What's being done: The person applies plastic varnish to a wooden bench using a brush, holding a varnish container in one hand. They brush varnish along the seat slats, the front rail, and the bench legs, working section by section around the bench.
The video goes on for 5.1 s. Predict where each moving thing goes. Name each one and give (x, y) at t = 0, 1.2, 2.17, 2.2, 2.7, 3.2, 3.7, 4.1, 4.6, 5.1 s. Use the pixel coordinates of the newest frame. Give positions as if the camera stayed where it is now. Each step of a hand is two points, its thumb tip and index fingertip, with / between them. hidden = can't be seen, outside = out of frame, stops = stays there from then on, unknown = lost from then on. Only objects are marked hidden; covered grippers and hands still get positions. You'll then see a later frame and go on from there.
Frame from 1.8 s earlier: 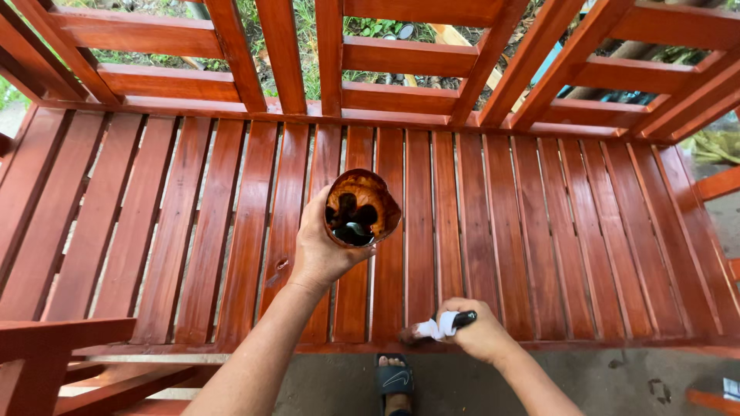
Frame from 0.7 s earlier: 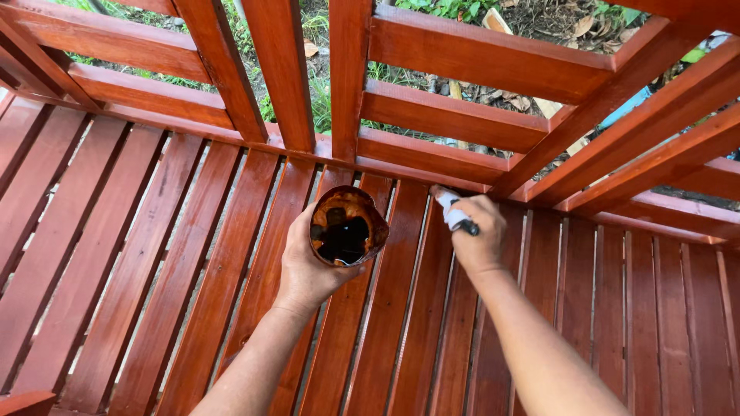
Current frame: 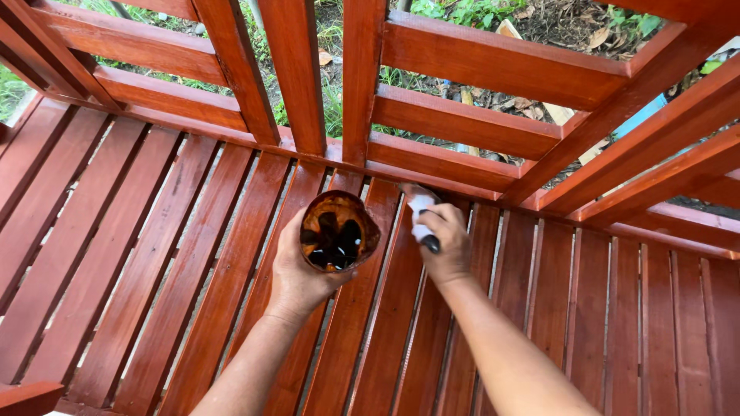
cut plastic bottle varnish container: (339, 232) (334, 226) (327, 218) (328, 217) (314, 216) (307, 221) (323, 220) (332, 218) (324, 218) (368, 217)
paintbrush wrapped in white cloth: (421, 216) (434, 217) (417, 224) (415, 223) (405, 206) (373, 193) (456, 217) (411, 216) (435, 192) (477, 217)
left hand: (354, 269)/(309, 208) (351, 262)/(308, 202) (347, 251)/(295, 192) (348, 250)/(296, 192) (336, 252)/(282, 193) (329, 257)/(276, 199) (343, 257)/(293, 197) (352, 257)/(301, 193) (345, 255)/(294, 195) (386, 259)/(337, 194)
right hand: (423, 226)/(419, 221) (436, 229)/(432, 225) (416, 240)/(411, 239) (416, 240)/(412, 239) (411, 213)/(405, 203) (379, 199)/(374, 196) (459, 222)/(455, 217) (411, 228)/(399, 227) (436, 192)/(436, 190) (473, 223)/(478, 215)

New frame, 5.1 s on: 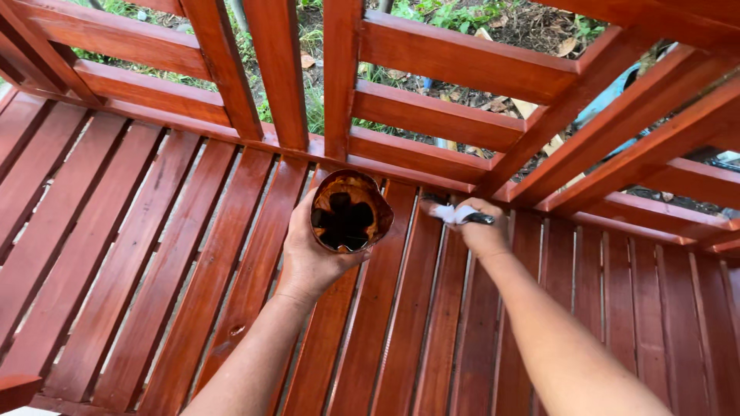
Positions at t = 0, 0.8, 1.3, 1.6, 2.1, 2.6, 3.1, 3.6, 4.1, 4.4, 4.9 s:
cut plastic bottle varnish container: (350, 211) (359, 282) (359, 314) (359, 290) (380, 235) (381, 235) (405, 250) (399, 306) (390, 339) (391, 336) (414, 349)
paintbrush wrapped in white cloth: (456, 214) (410, 377) outside (442, 387) (465, 245) (477, 205) (450, 283) (428, 390) outside (491, 397) outside
left hand: (368, 252)/(320, 189) (370, 329)/(327, 251) (369, 364)/(329, 281) (371, 336)/(328, 259) (395, 275)/(351, 209) (396, 270)/(352, 208) (419, 293)/(377, 224) (410, 351)/(372, 275) (398, 385)/(363, 304) (393, 376)/(368, 302) (427, 396)/(410, 321)
right hand: (452, 220)/(457, 212) (417, 381)/(414, 380) outside (445, 394)/(446, 381) (465, 247)/(470, 238) (482, 204)/(478, 202) (446, 290)/(448, 278) (431, 403)/(433, 392) outside (479, 405)/(491, 396) outside

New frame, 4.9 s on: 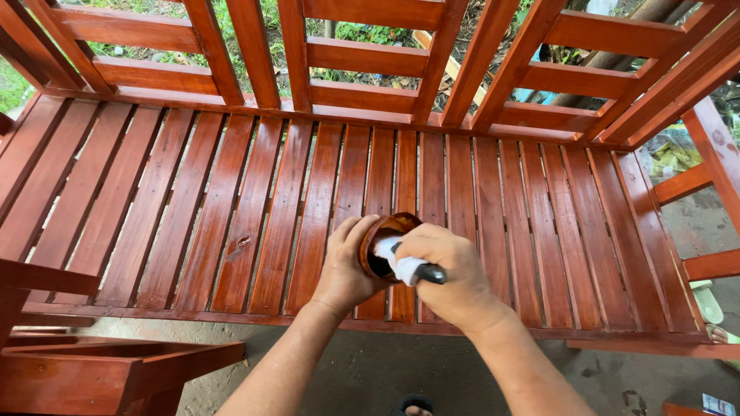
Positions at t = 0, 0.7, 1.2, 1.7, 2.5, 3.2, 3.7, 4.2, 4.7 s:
cut plastic bottle varnish container: (384, 240) (398, 240) (381, 224) (377, 189) (375, 189) (396, 213) (396, 217) (371, 201) (368, 168)
paintbrush wrapped in white cloth: (402, 259) (481, 244) (440, 297) (440, 224) (447, 179) (439, 308) (437, 341) (432, 252) (428, 174)
left hand: (401, 278)/(377, 217) (397, 280)/(377, 216) (388, 261)/(360, 205) (386, 222)/(356, 172) (387, 220)/(350, 172) (404, 250)/(374, 192) (404, 256)/(375, 196) (383, 235)/(345, 182) (380, 198)/(340, 150)
right hand: (404, 265)/(397, 257) (486, 259)/(509, 254) (448, 317)/(444, 309) (446, 238)/(441, 230) (447, 186)/(448, 179) (447, 321)/(443, 313) (447, 354)/(438, 343) (430, 254)/(435, 236) (425, 171)/(434, 155)

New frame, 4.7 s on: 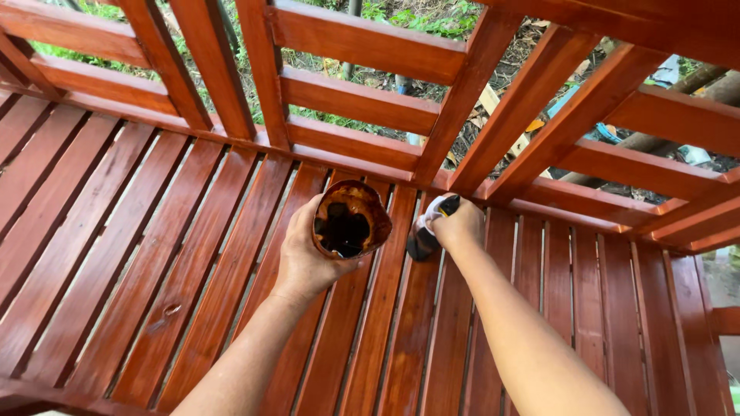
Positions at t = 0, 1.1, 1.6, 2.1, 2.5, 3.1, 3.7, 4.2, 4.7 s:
cut plastic bottle varnish container: (351, 221) (349, 219) (357, 218) (359, 214) (349, 212) (375, 215) (372, 211) (387, 223) (405, 269)
paintbrush wrapped in white cloth: (430, 224) (458, 231) (450, 228) (399, 222) (410, 222) (449, 241) (449, 230) (444, 263) (423, 380)
left hand: (361, 259)/(321, 195) (359, 257)/(319, 197) (369, 256)/(327, 195) (371, 251)/(329, 188) (362, 251)/(320, 190) (384, 253)/(349, 191) (385, 252)/(346, 187) (397, 266)/(359, 197) (412, 317)/(382, 239)
right hand: (428, 221)/(441, 203) (460, 245)/(456, 239) (453, 236)/(448, 227) (397, 228)/(390, 223) (408, 235)/(402, 230) (453, 257)/(444, 252) (452, 236)/(446, 227) (437, 265)/(438, 258) (422, 389)/(422, 378)

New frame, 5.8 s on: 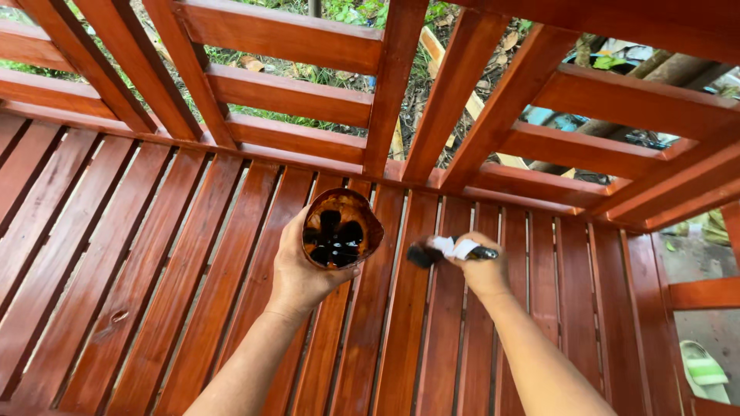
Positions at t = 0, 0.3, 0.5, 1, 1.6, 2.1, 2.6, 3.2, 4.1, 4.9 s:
cut plastic bottle varnish container: (342, 230) (344, 221) (344, 217) (352, 216) (366, 216) (391, 227) (394, 271) (400, 261) (378, 226) (382, 228)
paintbrush wrapped in white cloth: (451, 250) (449, 211) (457, 227) (402, 216) (446, 221) (434, 290) outside (467, 330) (478, 223) (478, 252)
left hand: (356, 270)/(315, 207) (360, 257)/(318, 199) (360, 252)/(317, 196) (366, 254)/(324, 195) (381, 256)/(341, 195) (401, 273)/(363, 203) (405, 321)/(368, 240) (409, 309)/(373, 234) (393, 264)/(352, 204) (395, 265)/(356, 204)
right hand: (448, 256)/(456, 248) (456, 215)/(452, 212) (456, 236)/(456, 231) (395, 222)/(397, 218) (450, 225)/(446, 215) (433, 296)/(434, 288) outside (464, 337)/(471, 329) (480, 226)/(478, 222) (483, 268)/(475, 266)

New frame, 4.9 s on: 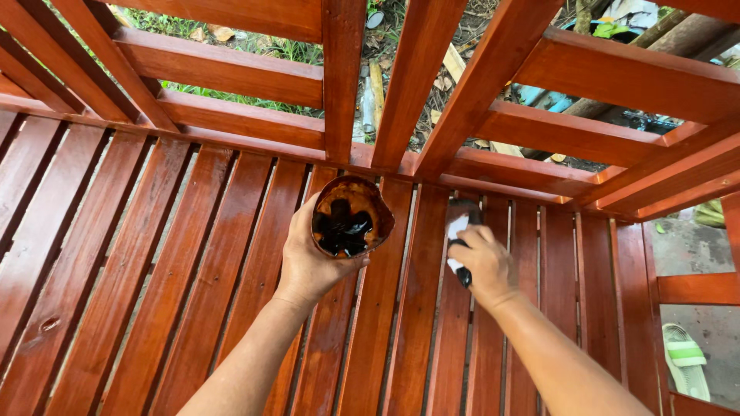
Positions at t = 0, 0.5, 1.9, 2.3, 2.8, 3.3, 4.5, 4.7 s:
cut plastic bottle varnish container: (351, 217) (350, 209) (367, 188) (363, 188) (356, 179) (347, 186) (325, 177) (326, 172)
paintbrush wrapped in white cloth: (459, 239) (452, 238) (457, 242) (464, 246) (464, 239) (469, 244) (392, 224) (399, 230)
left hand: (367, 258)/(323, 192) (366, 248)/(321, 184) (376, 233)/(344, 158) (374, 233)/(340, 159) (369, 223)/(331, 152) (360, 232)/(324, 157) (338, 222)/(297, 152) (338, 217)/(299, 146)
right hand: (463, 257)/(455, 255) (456, 262)/(440, 238) (452, 245)/(450, 250) (461, 258)/(463, 248) (462, 240)/(457, 244) (464, 246)/(460, 252) (385, 243)/(394, 234) (392, 250)/(392, 238)

